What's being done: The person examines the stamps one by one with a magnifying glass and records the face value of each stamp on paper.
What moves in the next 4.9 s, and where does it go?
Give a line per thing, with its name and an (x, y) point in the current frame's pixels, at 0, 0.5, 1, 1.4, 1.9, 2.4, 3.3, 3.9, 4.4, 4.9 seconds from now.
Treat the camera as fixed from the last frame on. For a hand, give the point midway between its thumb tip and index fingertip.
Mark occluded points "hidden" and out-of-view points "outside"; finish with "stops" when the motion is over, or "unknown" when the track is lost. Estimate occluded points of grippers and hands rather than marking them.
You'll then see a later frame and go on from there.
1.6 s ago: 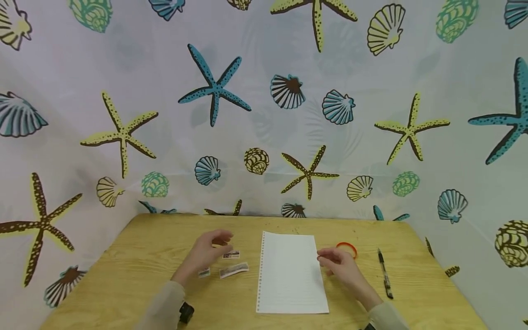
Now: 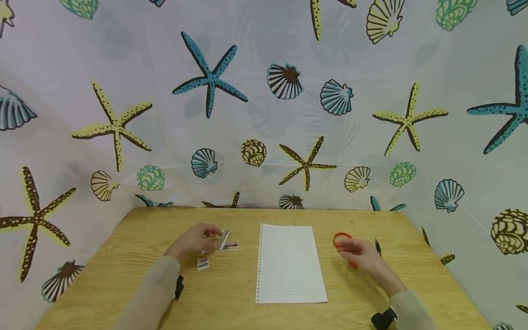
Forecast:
long rectangular stamp: (224, 239) (225, 236) (225, 236) (228, 234) (233, 250) (235, 260) (238, 264) stops
left hand: (210, 232) (216, 229) (214, 230) (218, 228) (223, 237) (224, 252) stops
right hand: (317, 238) (318, 239) (317, 239) (317, 240) (316, 240) (317, 240) (317, 239) (320, 240) (326, 243) (325, 246)

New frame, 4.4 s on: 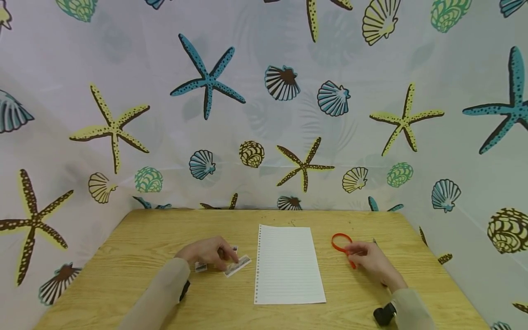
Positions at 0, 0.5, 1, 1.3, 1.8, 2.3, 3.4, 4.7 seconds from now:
orange magnifying glass: (346, 250) (345, 250) (345, 249) (344, 250) (346, 250) (335, 246) (295, 256) (269, 261)
right hand: (325, 243) (323, 247) (320, 248) (322, 249) (321, 248) (312, 244) (278, 254) (257, 259)

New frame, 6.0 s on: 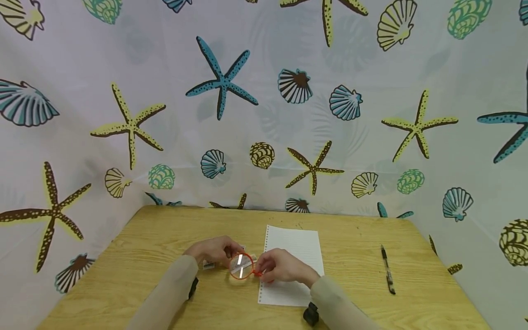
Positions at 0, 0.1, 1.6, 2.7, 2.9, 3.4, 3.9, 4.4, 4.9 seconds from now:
orange magnifying glass: (252, 270) (251, 271) (247, 275) (256, 272) (259, 271) (275, 268) (299, 258) (315, 254) (330, 252)
left hand: (229, 251) (228, 252) (226, 251) (230, 251) (229, 251) (230, 251) (231, 247) (238, 239) (251, 241)
right hand: (246, 265) (245, 266) (242, 269) (249, 268) (251, 268) (262, 265) (282, 255) (295, 252) (307, 249)

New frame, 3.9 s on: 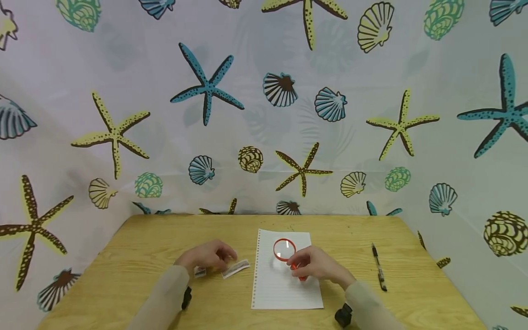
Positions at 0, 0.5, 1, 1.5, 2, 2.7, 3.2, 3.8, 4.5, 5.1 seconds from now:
orange magnifying glass: (291, 260) (307, 256) (322, 253) (331, 253) stops
left hand: (223, 253) (229, 245) (243, 246) (248, 253) stops
right hand: (274, 259) (287, 255) (299, 251) (306, 251) (308, 252) (308, 251) (316, 246) (335, 242) (346, 250) (346, 251)

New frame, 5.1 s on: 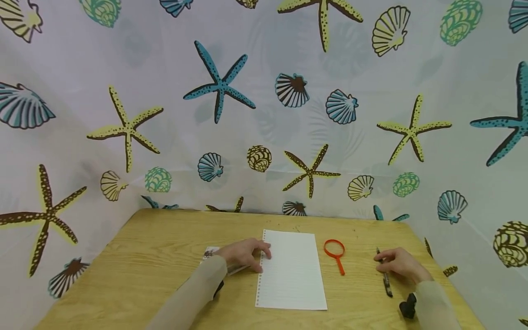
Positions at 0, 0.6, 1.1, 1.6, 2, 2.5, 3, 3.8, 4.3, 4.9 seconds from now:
black pen: (384, 272) (388, 270) (384, 271) (370, 266) (361, 265) (349, 263) (332, 262) (308, 262) (307, 254) (305, 243)
right hand: (351, 254) (354, 252) (349, 253) (338, 247) (331, 245) (323, 244) (307, 241) (286, 240) (280, 242) (274, 236)

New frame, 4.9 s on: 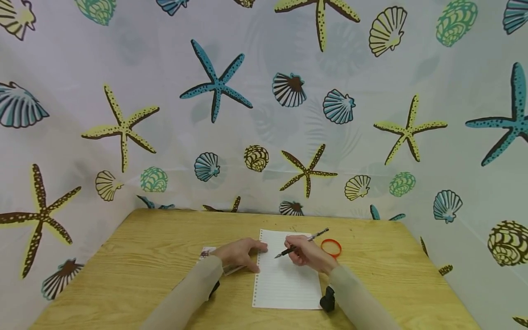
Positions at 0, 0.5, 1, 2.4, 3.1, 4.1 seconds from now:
black pen: (302, 243) (296, 240) (293, 243) stops
right hand: (271, 235) (262, 237) (260, 242) (258, 244) stops

